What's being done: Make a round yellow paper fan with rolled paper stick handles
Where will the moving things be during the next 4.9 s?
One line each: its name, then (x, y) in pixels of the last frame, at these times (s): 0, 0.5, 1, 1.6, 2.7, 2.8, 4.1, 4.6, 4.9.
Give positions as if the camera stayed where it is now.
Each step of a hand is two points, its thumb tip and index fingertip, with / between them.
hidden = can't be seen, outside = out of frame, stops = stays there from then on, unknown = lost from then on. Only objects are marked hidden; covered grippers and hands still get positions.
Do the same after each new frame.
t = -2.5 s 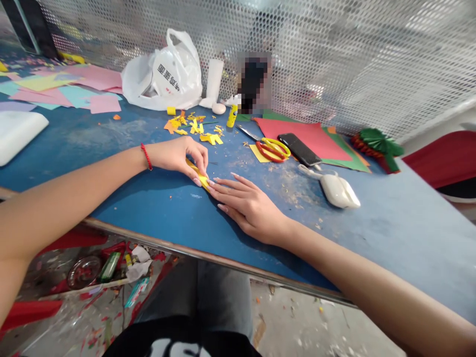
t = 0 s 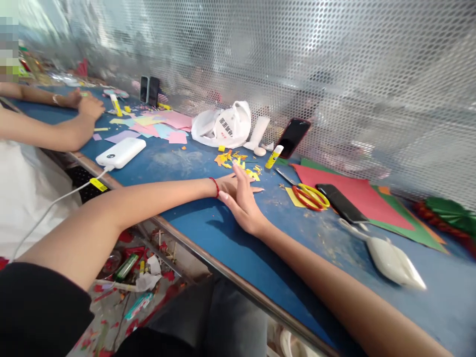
yellow pleated paper fan: hidden (233, 203) (243, 203) (257, 195) (261, 193) (262, 193) (267, 182) (259, 170) (257, 169)
right hand: (220, 195)/(230, 163) (229, 232)/(231, 203) (260, 213)/(247, 197) (269, 196)/(264, 195) (267, 199)/(261, 198) (268, 197)/(262, 198) (321, 180)/(303, 179) (305, 207)/(317, 215) (291, 183)/(294, 207)

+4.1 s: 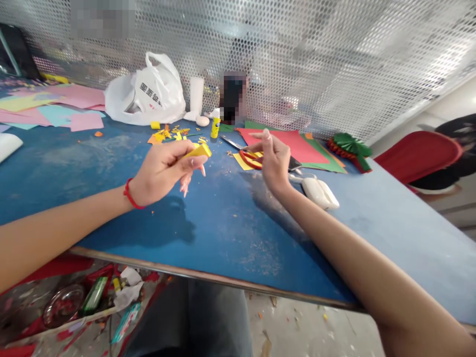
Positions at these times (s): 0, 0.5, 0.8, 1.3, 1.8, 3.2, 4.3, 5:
yellow pleated paper fan: (195, 154) (177, 140) (175, 140) (178, 139) (182, 138) (187, 141) (183, 135) (202, 152)
red and yellow scissors: (247, 155) (251, 159) (251, 157) (225, 163) (232, 169) (242, 165) (238, 163) (246, 167)
left hand: (208, 158)/(201, 171) (190, 137)/(192, 153) (191, 136)/(191, 150) (192, 142)/(196, 148) (193, 146)/(200, 148) (195, 146)/(199, 154) (186, 130)/(184, 123) (210, 155)/(198, 141)
right hand: (258, 138)/(245, 142) (254, 169)/(264, 174) (232, 149)/(241, 174) (208, 167)/(233, 177) (209, 171)/(240, 177) (222, 170)/(247, 178) (249, 151)/(241, 153) (218, 170)/(213, 153)

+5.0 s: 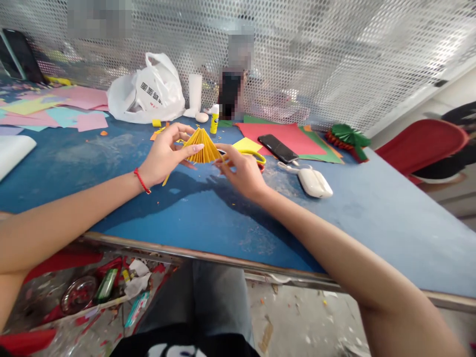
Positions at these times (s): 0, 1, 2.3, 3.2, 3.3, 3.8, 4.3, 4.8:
yellow pleated paper fan: (201, 148) (184, 148) (216, 121) (191, 105) (197, 106) (165, 92) (165, 71) (170, 83)
left hand: (208, 149)/(196, 137) (198, 173)/(197, 163) unknown
right hand: (217, 164)/(211, 148) (227, 177)/(222, 189) (203, 171)/(197, 193) (198, 176)/(204, 190) (202, 173)/(204, 188) (205, 171)/(207, 184) (207, 167)/(203, 193) (206, 164)/(205, 183)

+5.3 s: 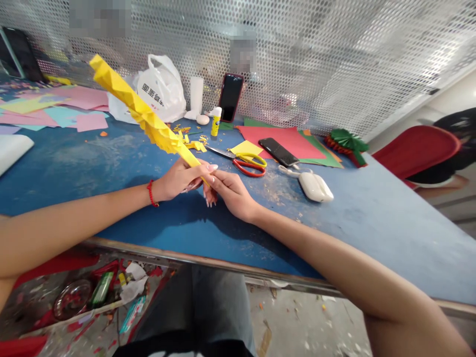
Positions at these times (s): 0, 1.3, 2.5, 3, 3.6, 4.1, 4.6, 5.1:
yellow pleated paper fan: (147, 117) (68, 162) (57, 173) (69, 174) (84, 153) (180, 93) (249, 140) (250, 146)
red and yellow scissors: (242, 162) (216, 162) (198, 175) (201, 176) (245, 139) (235, 151) hidden hidden
left hand: (221, 166)/(202, 185) (184, 127)/(179, 163) (172, 113)/(174, 152) (176, 112)/(174, 156) (183, 124)/(188, 135) (216, 163)/(193, 185) (221, 187)/(187, 189) (217, 169)/(197, 187)
right hand: (205, 173)/(206, 193) (196, 165)/(213, 179) (174, 184)/(205, 201) (179, 181)/(210, 204) (229, 137)/(238, 162) (233, 151)/(230, 156) (204, 177)/(204, 185) (216, 165)/(209, 171)

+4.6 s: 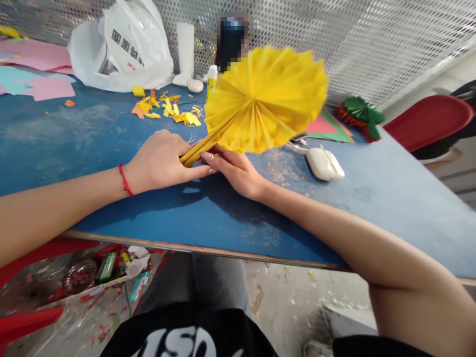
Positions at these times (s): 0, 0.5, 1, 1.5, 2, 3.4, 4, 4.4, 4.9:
yellow pleated paper fan: (254, 101) (256, 110) (249, 97) (242, 75) (218, 99) (196, 132) (178, 168) (198, 157) (203, 160)
left hand: (217, 167)/(177, 170) (212, 143)/(188, 167) (205, 150)/(194, 155) (173, 92)/(160, 93) (180, 118)/(192, 81) (214, 132)/(227, 136) (223, 164)/(207, 170) (199, 166)/(200, 162) (202, 162)/(198, 163)
right hand: (196, 153)/(197, 164) (211, 139)/(203, 147) (215, 140)/(214, 141) (247, 112)/(248, 124) (227, 123)/(231, 147) (198, 156)/(215, 152) (214, 133)/(217, 148) (211, 139)/(226, 162) (218, 149)/(220, 151)

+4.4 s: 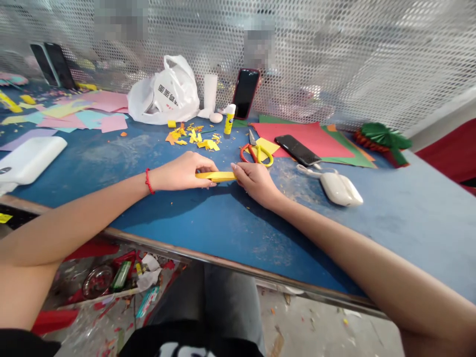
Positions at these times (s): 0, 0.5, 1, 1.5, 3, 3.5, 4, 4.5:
yellow glue stick: (229, 120) (229, 120) (229, 120) (229, 120) (242, 108) (244, 149) (230, 158) (221, 154)
left hand: (217, 185)/(218, 181) (219, 181)/(215, 182) (219, 179)/(210, 184) (220, 179)/(212, 183) (220, 179)/(214, 178) (217, 181)/(213, 176) (212, 182)/(211, 175) (213, 182)/(206, 176)
right hand: (228, 163)/(240, 182) (234, 170)/(235, 171) (210, 210)/(216, 170) (209, 217)/(219, 173) (241, 94)/(235, 114) (236, 128)/(246, 147) (210, 156)/(233, 166) (205, 158)/(223, 164)

